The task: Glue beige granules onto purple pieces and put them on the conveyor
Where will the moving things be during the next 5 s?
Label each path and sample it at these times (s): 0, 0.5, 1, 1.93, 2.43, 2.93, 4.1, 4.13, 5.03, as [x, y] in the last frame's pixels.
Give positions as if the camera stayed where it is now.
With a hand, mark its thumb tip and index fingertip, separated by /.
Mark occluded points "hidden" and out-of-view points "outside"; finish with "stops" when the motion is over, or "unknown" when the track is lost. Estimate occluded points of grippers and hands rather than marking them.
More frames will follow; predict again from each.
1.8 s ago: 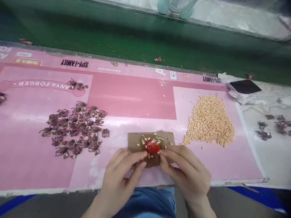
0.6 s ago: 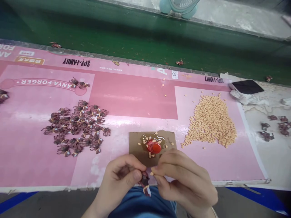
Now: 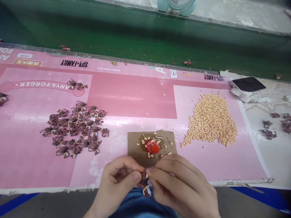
purple figure piece: hidden [155, 178] hidden [164, 71] [160, 49] stops
purple figure piece: [65, 48] [65, 48] [65, 48] [65, 48] [104, 41] hidden [140, 174] [140, 174] [141, 163]
beige granule: hidden hidden hidden hidden hidden hidden [155, 170] [155, 170] [156, 162]
left hand: [143, 172]/[140, 174] [141, 167]/[141, 169] [145, 167]/[149, 168] [115, 45]/[110, 41] [103, 45]/[96, 45] unknown
right hand: [153, 172]/[147, 176] [154, 175]/[146, 170] [159, 173]/[156, 172] unknown

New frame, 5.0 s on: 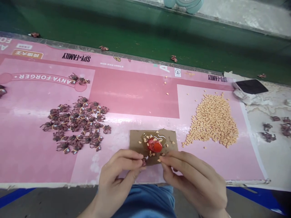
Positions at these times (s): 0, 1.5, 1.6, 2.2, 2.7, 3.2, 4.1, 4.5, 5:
purple figure piece: [143, 161] [116, 54] [113, 45] [130, 46] [163, 47] stops
purple figure piece: [104, 48] [104, 48] [104, 48] [156, 44] [150, 101] [143, 173] [149, 177] [139, 168] [128, 156]
beige granule: hidden hidden hidden hidden hidden [161, 175] [149, 168] [162, 148] [162, 148]
left hand: [138, 164]/[142, 169] [113, 50]/[115, 51] [115, 41]/[111, 41] [145, 53]/[145, 52] [118, 102]/[120, 102] [153, 167]/[156, 176] [143, 166]/[149, 175] [130, 164]/[139, 157] [125, 161]/[130, 146]

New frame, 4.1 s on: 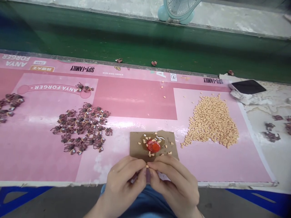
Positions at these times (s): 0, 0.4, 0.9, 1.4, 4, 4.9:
purple figure piece: [147, 176] [138, 166] [128, 156] [139, 164] [178, 56] [178, 56]
beige granule: [147, 166] [160, 148] [160, 148] [157, 160] hidden hidden
left hand: [142, 164]/[147, 172] [129, 163]/[138, 156] [125, 160]/[129, 146] [140, 168]/[136, 165] [169, 56]/[169, 58] unknown
right hand: [154, 164]/[149, 169] [166, 150]/[159, 150] [165, 150]/[159, 150] [163, 157]/[159, 162] [230, 149]/[220, 145] [216, 141]/[208, 145]

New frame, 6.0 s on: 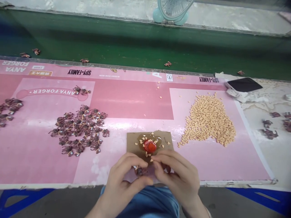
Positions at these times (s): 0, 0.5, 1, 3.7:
purple figure piece: [140, 171] [124, 165] [134, 169] [197, 56]
purple figure piece: [36, 51] [36, 51] [36, 51] [93, 50]
beige granule: [152, 160] [155, 147] [147, 170] hidden
left hand: [150, 173]/[146, 170] [123, 166]/[128, 157] [126, 165]/[133, 154] [97, 52]/[93, 54]
right hand: [157, 157]/[152, 160] [161, 148]/[156, 150] [155, 163]/[150, 171] [233, 149]/[221, 145]

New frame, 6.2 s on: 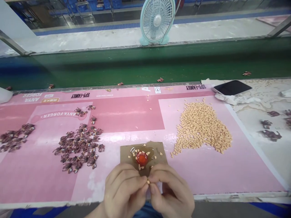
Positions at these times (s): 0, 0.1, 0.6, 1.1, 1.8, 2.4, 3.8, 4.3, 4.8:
purple figure piece: [121, 84] [121, 84] [127, 83] [120, 97] [87, 163] [98, 176] [102, 85] [99, 80] [104, 81]
purple figure piece: [51, 87] [51, 87] [51, 87] [51, 87] [51, 87] [51, 87] [51, 87] [51, 87] [119, 80]
beige granule: [148, 182] [152, 177] [182, 169] [150, 161] [144, 160] [142, 169] hidden hidden hidden
left hand: [139, 182]/[146, 183] [136, 167]/[141, 169] [130, 84]/[131, 84] [117, 97]/[121, 96] [103, 168]/[100, 169] [117, 176]/[115, 175] [103, 85]/[101, 84] [101, 78]/[97, 76] [118, 80]/[115, 82]
right hand: [151, 177]/[148, 185] [156, 173]/[154, 180] [182, 167]/[182, 173] [155, 159]/[151, 163] [149, 162]/[146, 162] [148, 167]/[142, 172] [207, 163]/[201, 150] unknown

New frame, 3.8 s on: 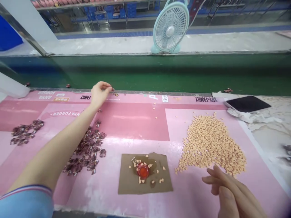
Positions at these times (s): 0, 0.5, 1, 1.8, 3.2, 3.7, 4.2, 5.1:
purple figure piece: [111, 90] [108, 83] [113, 85] [130, 92] stops
purple figure piece: [78, 96] [78, 96] [125, 88] hidden [116, 182] [123, 181] [131, 197] [133, 194]
beige granule: hidden hidden hidden hidden [147, 172] [147, 178] [130, 199] hidden
left hand: [111, 89]/[110, 87] [111, 82]/[107, 80] [127, 85]/[124, 87] unknown

